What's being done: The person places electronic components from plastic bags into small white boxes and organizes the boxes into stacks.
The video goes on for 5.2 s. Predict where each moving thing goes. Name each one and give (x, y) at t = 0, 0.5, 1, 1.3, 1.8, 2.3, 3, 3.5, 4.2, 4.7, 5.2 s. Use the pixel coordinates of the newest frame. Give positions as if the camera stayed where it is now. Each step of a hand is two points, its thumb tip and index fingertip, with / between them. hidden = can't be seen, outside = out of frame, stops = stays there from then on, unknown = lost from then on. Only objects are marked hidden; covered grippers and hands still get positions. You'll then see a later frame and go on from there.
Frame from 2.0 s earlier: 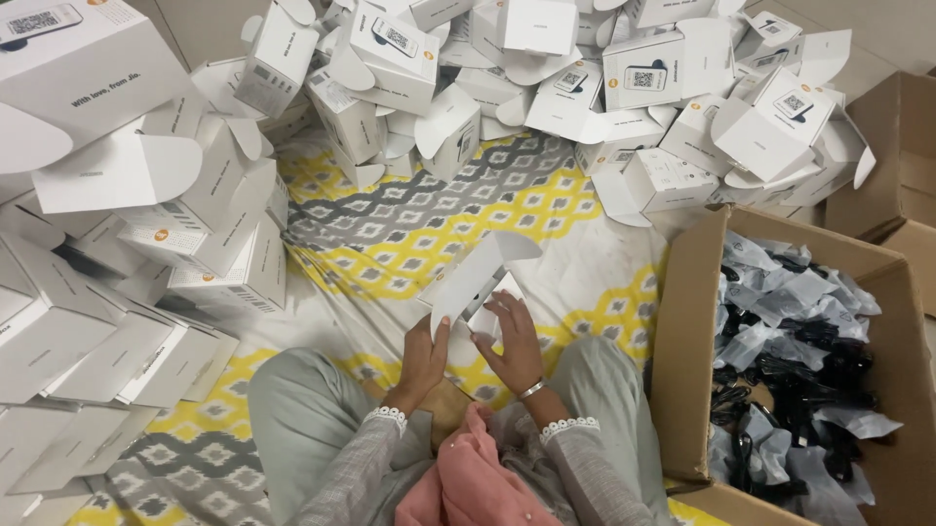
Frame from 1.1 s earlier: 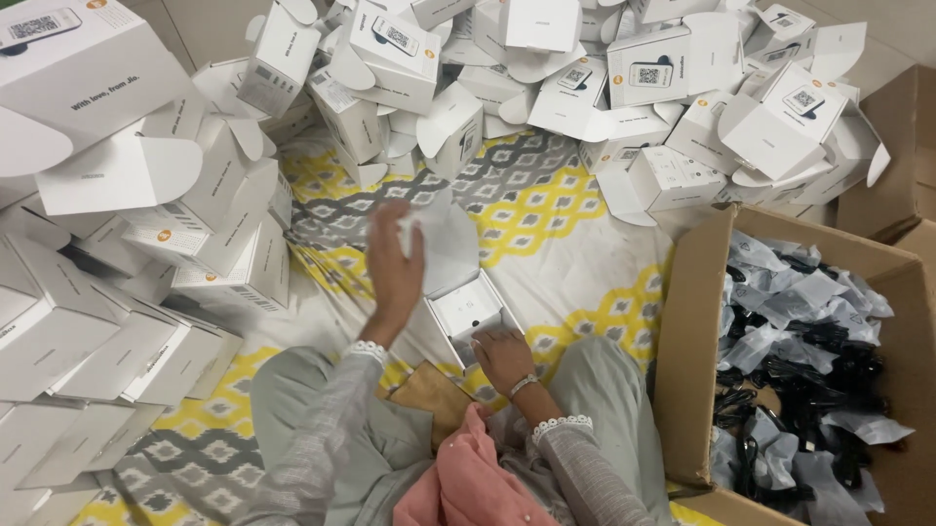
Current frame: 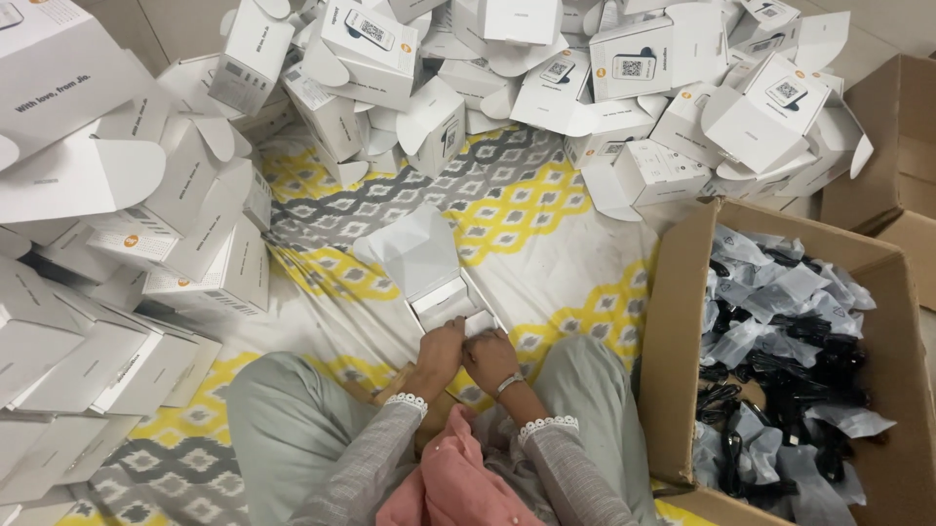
white product box: (453, 314) (455, 315) (463, 344) (463, 344) (463, 344) (463, 344) (463, 344) (463, 344) (461, 354) (468, 356) (469, 352)
coiled black cable: hidden hidden hidden hidden hidden (743, 412) (461, 301) (466, 338) (451, 340) hidden hidden
adapter in plastic bag: hidden hidden hidden hidden hidden (793, 361) (520, 333) (492, 332) (459, 347) (472, 339) (468, 348)
left hand: (456, 340)/(457, 328) (465, 352)/(458, 345) (587, 280)/(588, 272) (758, 360)/(754, 342) (696, 408)/(691, 405) (735, 406)/(724, 397) (445, 305)/(447, 301) (464, 316)/(462, 309) (457, 323)/(461, 303) (460, 344)/(462, 343) (454, 362)/(454, 358)
right hand: (461, 353)/(469, 356) (467, 374)/(460, 369) (593, 312)/(595, 298) (769, 352)/(773, 343) (720, 354)/(737, 341) (815, 349)/(792, 331) (531, 316)/(516, 299) (473, 351)/(502, 298) (455, 372)/(462, 321) (467, 359)/(465, 312) (470, 363)/(458, 335)

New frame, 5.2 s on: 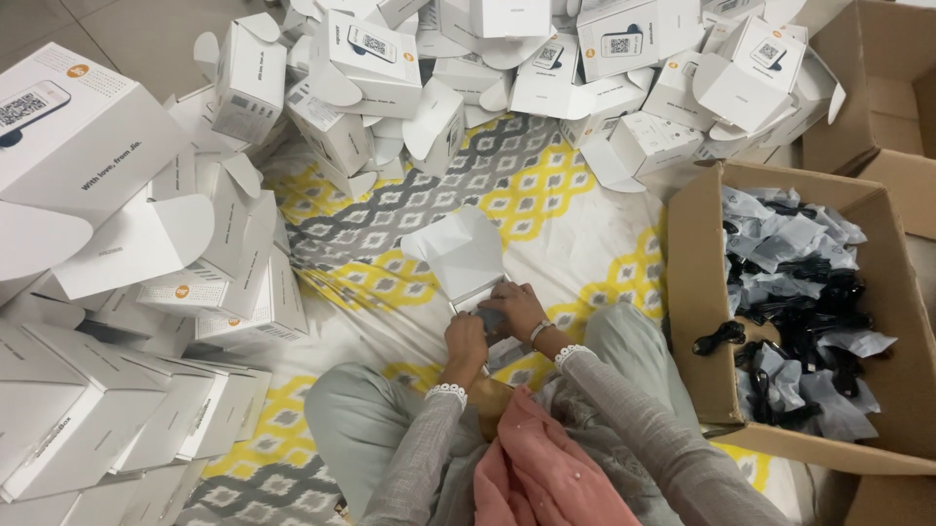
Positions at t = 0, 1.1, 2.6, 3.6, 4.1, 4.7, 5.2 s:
white product box: (491, 321) (491, 326) (485, 319) (480, 305) (486, 317) stops
left hand: (479, 333)/(478, 330) (477, 330)/(476, 329) (469, 320)/(459, 313) (413, 263)/(451, 256) (419, 284)/(444, 273) (432, 283)/(448, 274) (440, 286)/(452, 276)
right hand: (498, 330)/(482, 306) (498, 329)/(492, 304) (503, 303)/(486, 303) (502, 320)/(494, 291) (512, 334)/(517, 325) (529, 322)/(539, 303) (530, 319)/(535, 303)

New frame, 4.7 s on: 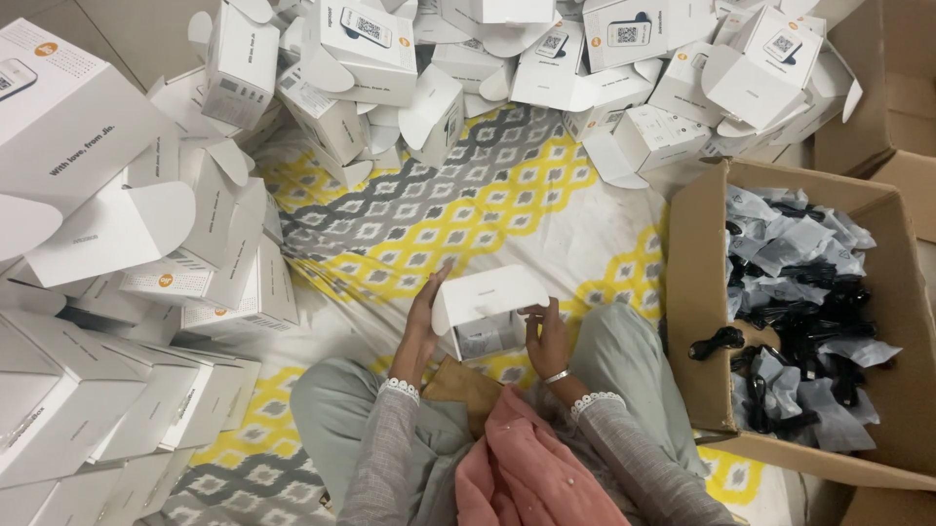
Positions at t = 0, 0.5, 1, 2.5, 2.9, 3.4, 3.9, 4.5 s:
white product box: (487, 313) (488, 313) (489, 309) (479, 330) (482, 305) (488, 292) (479, 284) (476, 278)
left hand: (432, 275)/(450, 266) (440, 278)/(453, 268) (445, 283)/(456, 269) (463, 339)/(447, 330) (449, 311)/(447, 316) (443, 280)/(445, 289) (449, 289)/(438, 278) (458, 297)/(435, 273)
right hand: (530, 318)/(541, 299) (531, 314)/(537, 299) (539, 318)/(536, 296) (494, 347)/(507, 327) (530, 297)/(514, 291) (534, 264)/(509, 274) (523, 266)/(511, 261) (507, 286)/(511, 259)

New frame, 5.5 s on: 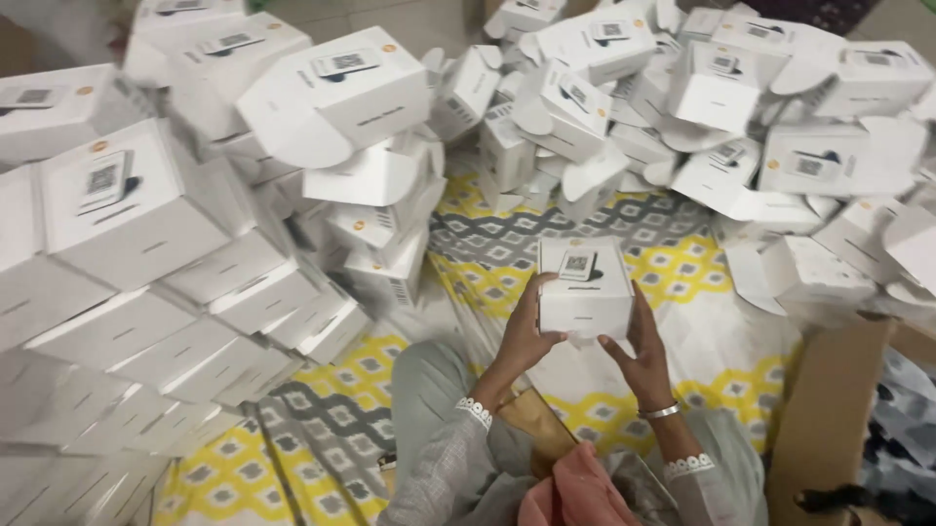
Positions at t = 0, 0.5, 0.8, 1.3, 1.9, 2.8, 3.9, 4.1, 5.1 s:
white product box: (584, 288) (139, 123) outside outside outside hidden hidden hidden hidden
white product box: (563, 110) (563, 110) (563, 110) (563, 110) (563, 110) (625, 271) (599, 357) (625, 353) (626, 351)
left hand: (567, 341)/(554, 280) (208, 245)/(123, 173) outside (248, 237)/(240, 204) (606, 217)/(578, 196) (633, 316)/(599, 312) (555, 371)/(556, 370) (588, 367)/(597, 373) (618, 369)/(624, 381)
right hand: (598, 339)/(634, 283) (293, 231)/(291, 121) (91, 273)/outside (280, 265)/(244, 207) (613, 244)/(629, 207) (665, 337)/(650, 323) (655, 371)/(653, 354) (664, 381)/(653, 382) (590, 411)/(600, 384)

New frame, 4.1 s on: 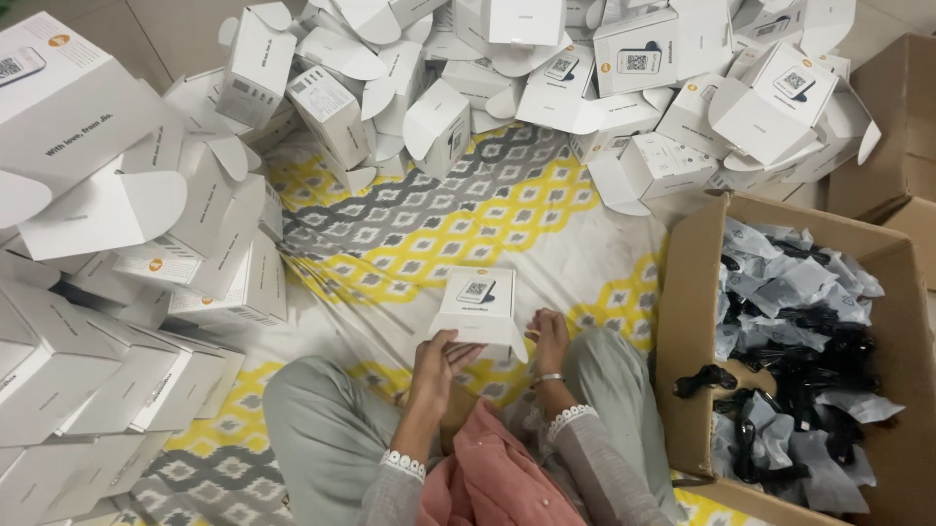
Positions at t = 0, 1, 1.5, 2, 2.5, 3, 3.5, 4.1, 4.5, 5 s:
coiled black cable: (705, 380) (705, 380) (705, 380) (705, 380) (705, 380) (705, 380) (705, 380) (665, 343) (625, 299) (613, 311)
left hand: (452, 330)/(467, 331) (482, 322)/(490, 331) (485, 208)/(475, 192) (464, 301)/(473, 278) (468, 325)/(475, 306) (474, 330)/(471, 332) (560, 288)/(563, 278) (646, 358)/(653, 336) (561, 314)/(561, 304) (593, 309)/(598, 301)
right hand: (546, 311)/(538, 314) (485, 362)/(488, 334) (480, 361)/(482, 336) (481, 363)/(477, 330) (480, 359)/(479, 335) (487, 350)/(480, 344) (566, 324)/(563, 317) (702, 355)/(703, 345) (591, 325)/(605, 305) (620, 326)/(636, 317)

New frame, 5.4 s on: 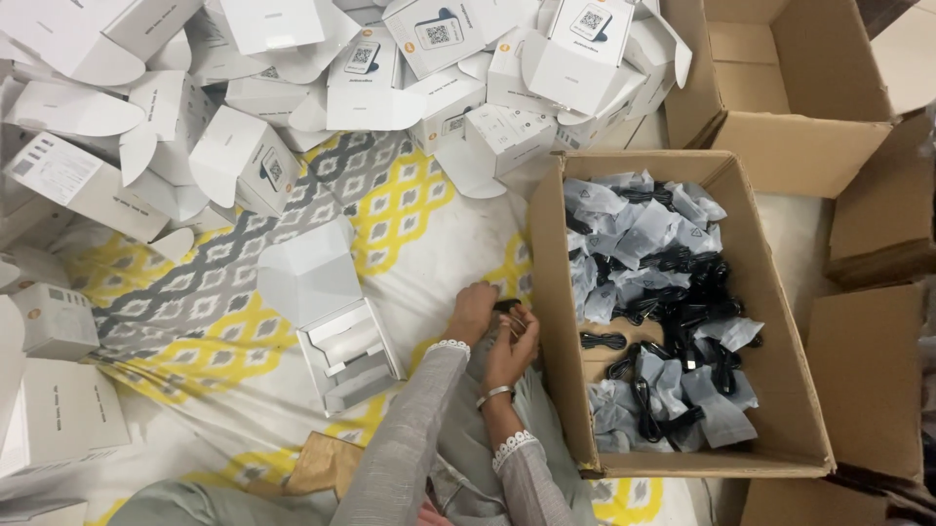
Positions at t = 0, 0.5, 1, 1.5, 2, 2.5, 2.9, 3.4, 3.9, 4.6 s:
coiled black cable: (506, 307) (410, 323) (383, 349) (379, 358) (355, 339) (358, 353) stops
adapter in plastic bag: hidden hidden hidden hidden hidden hidden hidden (618, 294) (453, 348) (381, 410)
left hand: (490, 298)/(493, 296) (394, 338)/(401, 319) (355, 374)/(365, 337) (361, 366)/(363, 357) (345, 350)/(341, 341) (451, 303)/(450, 281) (622, 309)/(628, 288) (616, 307)/(639, 284) (418, 360)/(403, 325) (375, 416)/(382, 408)
right hand: (508, 321)/(518, 307) (414, 335)/(428, 304) (391, 355)/(395, 337) (388, 361)/(390, 347) (387, 359)/(393, 333) (453, 324)/(457, 303) (630, 290)/(636, 285) (602, 299)/(612, 296) (473, 347)/(480, 340) (397, 408)/(385, 382)

